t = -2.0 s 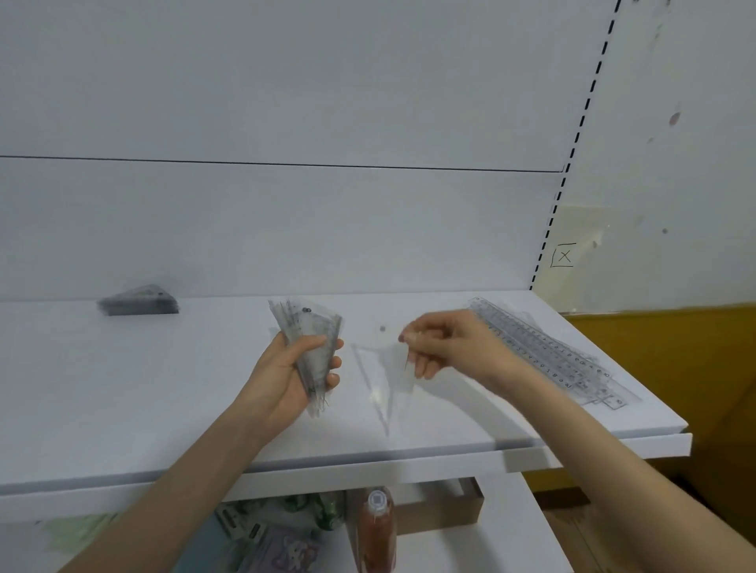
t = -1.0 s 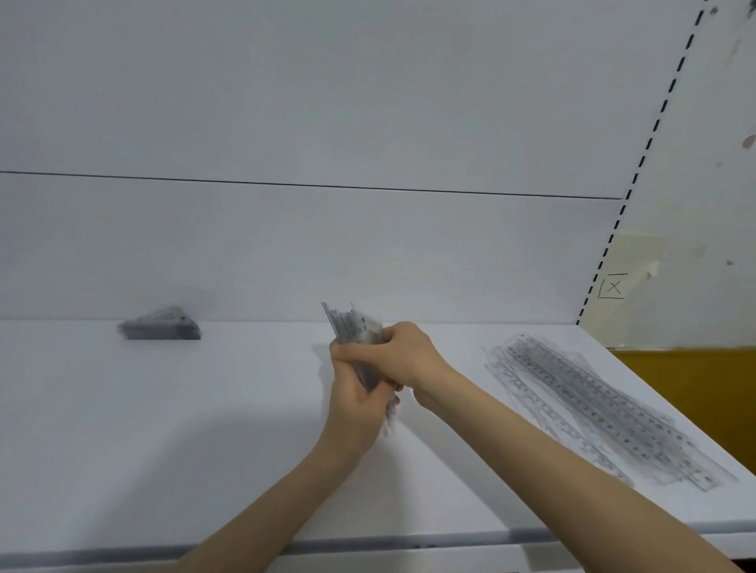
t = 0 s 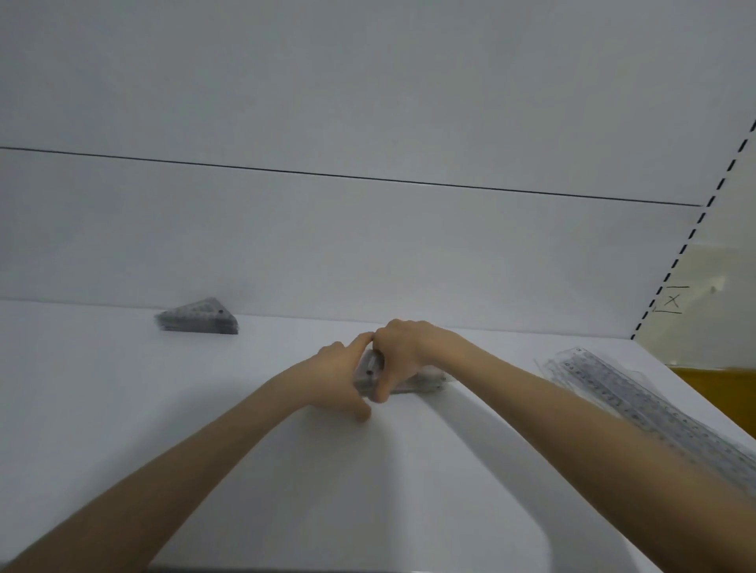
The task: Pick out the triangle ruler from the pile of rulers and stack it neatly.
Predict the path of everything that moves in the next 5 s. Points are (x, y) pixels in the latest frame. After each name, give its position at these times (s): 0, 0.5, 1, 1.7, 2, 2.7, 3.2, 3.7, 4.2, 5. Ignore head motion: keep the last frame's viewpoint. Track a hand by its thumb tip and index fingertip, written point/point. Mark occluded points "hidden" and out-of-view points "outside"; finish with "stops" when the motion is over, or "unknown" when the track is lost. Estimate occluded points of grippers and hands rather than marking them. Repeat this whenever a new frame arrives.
stack of clear triangle rulers: (392, 377) (384, 381) (385, 380) (386, 382) (381, 378) (387, 379) (387, 382) (384, 380) (344, 368) (301, 326)
left hand: (369, 414)/(377, 340) (380, 399)/(399, 345) (371, 403)/(376, 372) (374, 405)/(379, 367) (363, 404)/(354, 375) (360, 395)/(358, 365) (368, 394)/(364, 367) (373, 402)/(383, 363) (332, 385)/(344, 353) (289, 338)/(309, 315)
right hand: (375, 399)/(387, 373) (428, 401)/(427, 377) (434, 386)/(432, 379) (436, 388)/(432, 376) (409, 394)/(418, 378) (402, 396)/(410, 371) (389, 396)/(398, 367) (432, 391)/(431, 379) (394, 378)/(399, 371) (339, 335)/(341, 329)

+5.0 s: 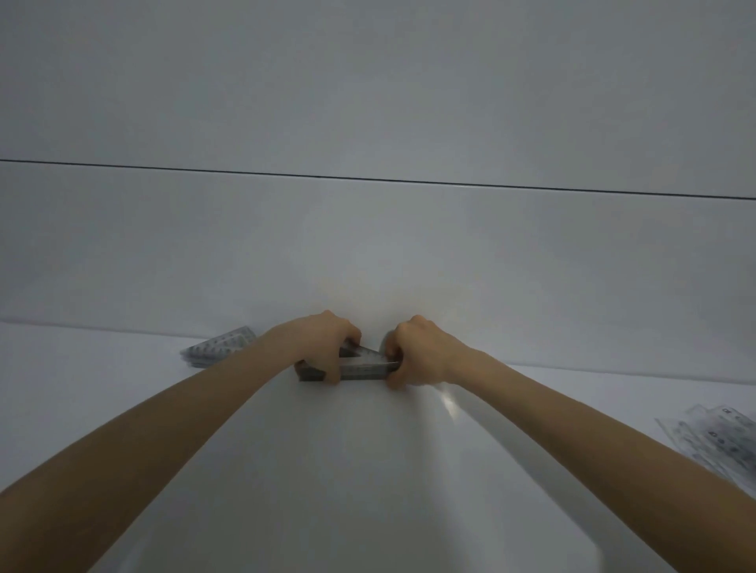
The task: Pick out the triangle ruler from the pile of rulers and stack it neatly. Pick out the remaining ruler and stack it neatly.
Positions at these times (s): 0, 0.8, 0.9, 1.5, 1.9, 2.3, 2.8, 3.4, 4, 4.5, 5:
stack of clear triangle rulers: (347, 366) (349, 367) (350, 367) (364, 372) stops
left hand: (334, 380)/(355, 346) (338, 380)/(358, 347) (342, 382)/(361, 343) (364, 319)/(369, 289) (525, 321)/(516, 307) outside outside outside outside outside outside
right hand: (393, 377)/(395, 367) (400, 373)/(402, 370) (397, 379)/(397, 369) (463, 363)/(446, 315) (671, 377)/(642, 335) outside outside outside outside outside outside

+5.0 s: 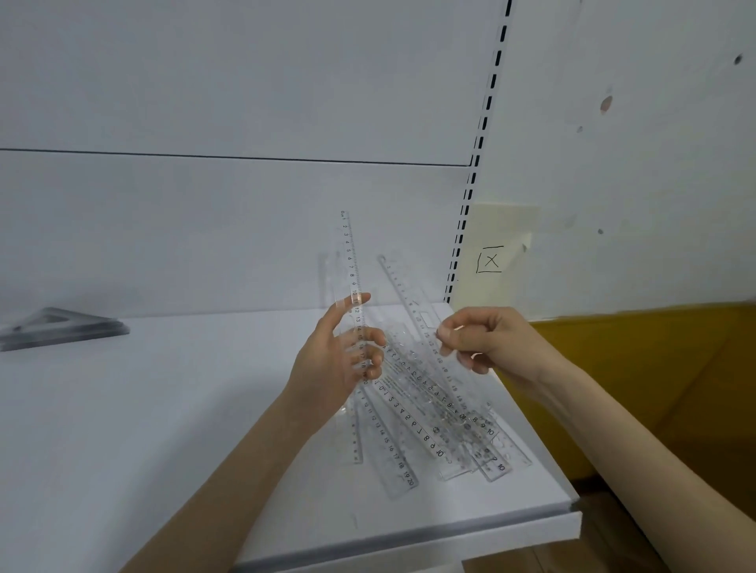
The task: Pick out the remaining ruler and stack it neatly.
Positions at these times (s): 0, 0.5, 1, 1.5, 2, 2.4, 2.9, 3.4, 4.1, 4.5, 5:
clear straight ruler stack: (350, 301) (361, 302) (361, 299) (359, 301) (352, 301) (344, 303) (339, 309) (318, 300) (337, 302) (344, 305) (347, 306)
clear ruler with fine markings: (429, 334) (395, 311) (426, 296) (355, 297) (352, 301) hidden hidden hidden hidden hidden hidden
clear ruler with bold numbers: hidden hidden hidden hidden hidden hidden (426, 373) (418, 302) (395, 288) (386, 301) (384, 321)
left hand: (358, 304)/(381, 300) (375, 305)/(390, 300) (367, 306)/(390, 298) (361, 302)/(398, 304) (351, 298)/(392, 305) (350, 306)/(372, 304) (344, 313)/(362, 317) (328, 307)/(350, 308) (333, 307)/(364, 311) (342, 308)/(372, 314) (381, 356)/(377, 315)
right hand: (434, 337)/(437, 341) (400, 323)/(401, 325) (416, 308)/(433, 310) (372, 310)/(374, 295) (356, 307)/(366, 307) (388, 310)/(397, 328) (412, 386)/(426, 365) (437, 323)/(431, 333) (406, 333)/(400, 320) (391, 334)/(389, 324) (382, 315)/(379, 273)

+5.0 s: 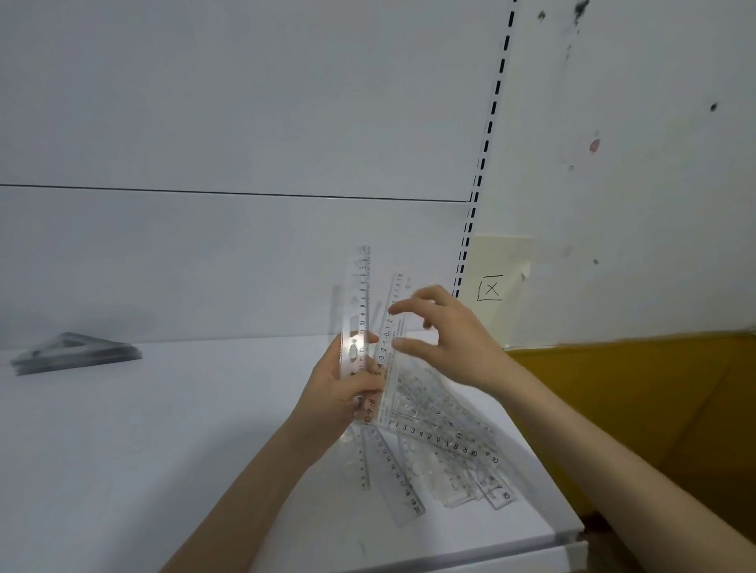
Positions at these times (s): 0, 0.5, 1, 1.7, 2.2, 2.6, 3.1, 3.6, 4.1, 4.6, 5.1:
clear straight ruler stack: (356, 333) (340, 327) (339, 325) (308, 315) (301, 314) (309, 318) (338, 322) (338, 331) (325, 322) (318, 322) (329, 326)
clear ruler with bold numbers: (391, 348) (374, 310) (340, 321) hidden hidden hidden hidden hidden hidden hidden hidden
clear ruler with bold numbers: (423, 435) (423, 435) (423, 435) (409, 425) (424, 356) (414, 338) (353, 320) (336, 331) hidden hidden hidden
clear stencil ruler: hidden hidden hidden hidden hidden hidden hidden hidden (441, 418) (420, 352) (402, 311)
left hand: (389, 382)/(385, 342) (349, 331)/(369, 331) (340, 329)/(373, 346) (313, 317)/(334, 317) (291, 318)/(331, 326) (308, 318)/(337, 329) (339, 327)/(381, 342) (331, 324)/(377, 342) (319, 323)/(357, 334) (316, 322)/(354, 332) (328, 325)/(360, 335)
right hand: (389, 342)/(386, 302) (385, 322)/(379, 323) (346, 324)/(357, 325) (393, 428)/(405, 414) (420, 338)/(405, 355) (415, 331)/(385, 343) (359, 329)/(357, 334) (340, 333)/(365, 336) (413, 435)/(424, 391) (439, 375)/(441, 379) (431, 336)/(399, 337)

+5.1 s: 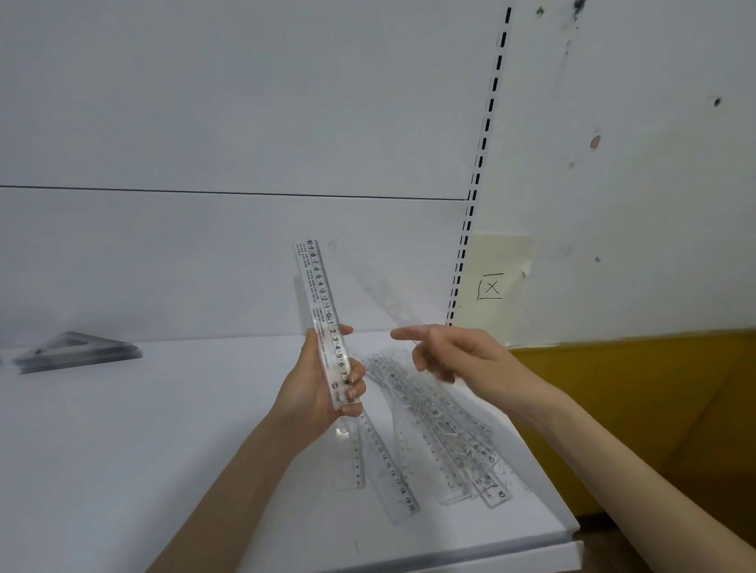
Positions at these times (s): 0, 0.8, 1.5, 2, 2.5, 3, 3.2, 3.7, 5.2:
clear straight ruler stack: (325, 325) (362, 341) (360, 331) (360, 330) (364, 338) (358, 330) (356, 330) (355, 326) (342, 326)
clear stencil ruler: (396, 310) (364, 336) (392, 317) (393, 315) hidden hidden hidden hidden hidden
clear stencil ruler: hidden hidden (461, 419) (447, 307) (407, 281) (407, 284) (412, 295) (423, 300) (410, 318)
left hand: (323, 324)/(356, 333) (377, 382)/(392, 351) (374, 377)/(391, 351) (381, 378)/(392, 347) (386, 379)/(398, 357) (349, 332)/(392, 354) (353, 334)/(388, 351) (363, 344)/(383, 350) (346, 330)/(377, 341)
right hand: (425, 334)/(393, 336) (383, 317)/(348, 298) (430, 413)/(446, 403) (443, 308)/(437, 317) (405, 294)/(403, 305) (409, 302)/(407, 312) (416, 303)/(415, 285) (428, 312)/(426, 294) (414, 319)/(412, 319)

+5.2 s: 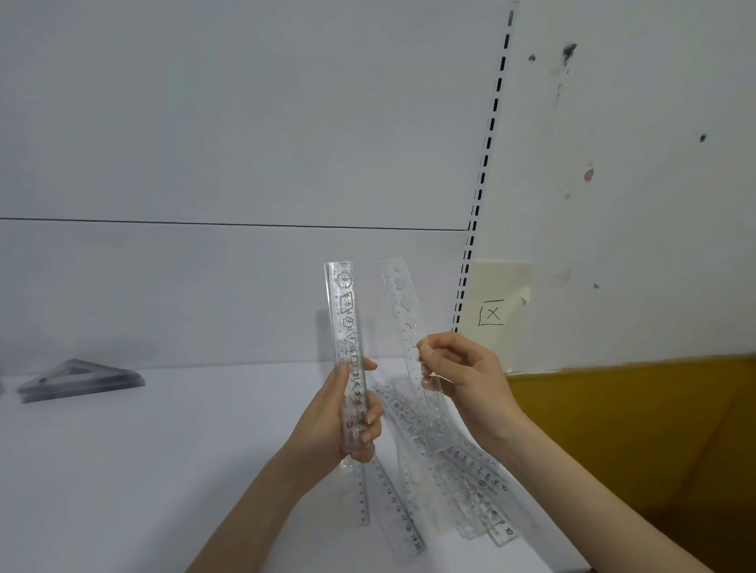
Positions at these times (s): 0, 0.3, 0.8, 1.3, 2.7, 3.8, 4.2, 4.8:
clear stencil ruler: (415, 348) (387, 348) (350, 357) hidden hidden hidden hidden hidden
clear ruler with bold numbers: hidden hidden hidden (443, 439) (443, 439) (449, 430) (417, 356) (359, 361)
left hand: (352, 361)/(382, 372) (351, 360)/(383, 369) (343, 354)/(386, 366) (326, 353)/(365, 367) (345, 360)/(386, 387) (349, 360)/(375, 373) (344, 360)/(376, 375) (346, 361)/(395, 389)
right hand: (418, 350)/(417, 350) (393, 341)/(396, 344) (345, 350)/(339, 345) (427, 393)/(435, 390) (365, 356)/(363, 357) (449, 440)/(455, 434) (422, 370)/(420, 374) (367, 371)/(371, 374)

